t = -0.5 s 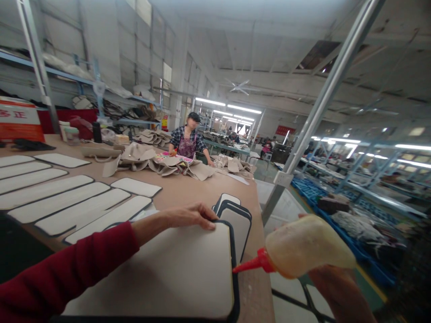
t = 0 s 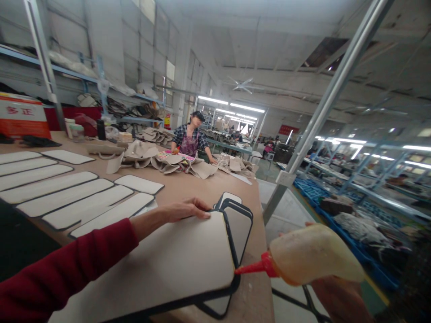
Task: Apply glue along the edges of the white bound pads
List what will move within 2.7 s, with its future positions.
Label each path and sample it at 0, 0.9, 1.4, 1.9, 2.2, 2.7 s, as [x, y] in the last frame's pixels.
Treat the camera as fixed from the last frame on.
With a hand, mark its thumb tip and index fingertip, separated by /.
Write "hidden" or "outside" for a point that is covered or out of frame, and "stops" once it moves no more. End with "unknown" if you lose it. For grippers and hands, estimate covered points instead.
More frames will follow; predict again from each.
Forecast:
glue squeeze bottle with red nozzle: [311, 255] [307, 240] [288, 228] [282, 227] [280, 228] [277, 232]
white pad with dark bound edge: [165, 267] [196, 251] [197, 246] [194, 248] stops
left hand: [213, 218]/[216, 222] [211, 204]/[206, 206] [209, 202]/[201, 204] [208, 202]/[201, 203] [205, 201]/[199, 204] [204, 200]/[198, 202]
right hand: [313, 270]/[311, 228] [309, 244]/[318, 231] [293, 230]/[296, 223] [287, 227]/[291, 213] [284, 230]/[290, 216] [281, 235]/[287, 219]

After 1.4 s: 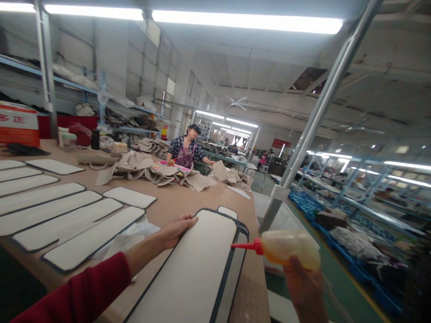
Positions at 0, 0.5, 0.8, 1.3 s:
glue squeeze bottle with red nozzle: [286, 249] [280, 247] [278, 248] [275, 253]
right hand: [291, 251]/[294, 243] [285, 247]/[288, 231] [282, 251]/[287, 235] [279, 257]/[284, 238]

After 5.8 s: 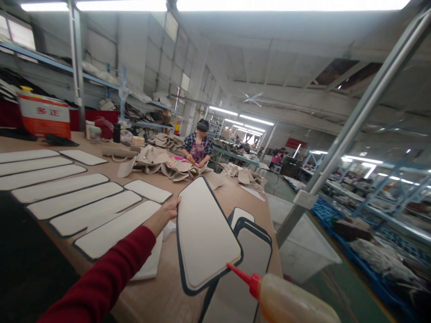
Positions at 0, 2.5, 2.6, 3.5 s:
white pad with dark bound edge: hidden [256, 254] [256, 254] [187, 234]

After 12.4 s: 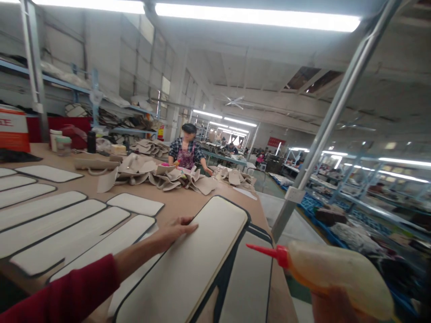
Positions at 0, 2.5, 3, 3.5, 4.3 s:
glue squeeze bottle with red nozzle: [331, 276] hidden hidden [290, 280] [270, 265]
white pad with dark bound edge: [191, 260] [189, 252] [197, 238] [201, 238] [207, 244]
left hand: [201, 228]/[205, 227] [191, 213]/[191, 216] [187, 211]/[188, 212] [189, 210]/[184, 211] [197, 210]/[192, 210]

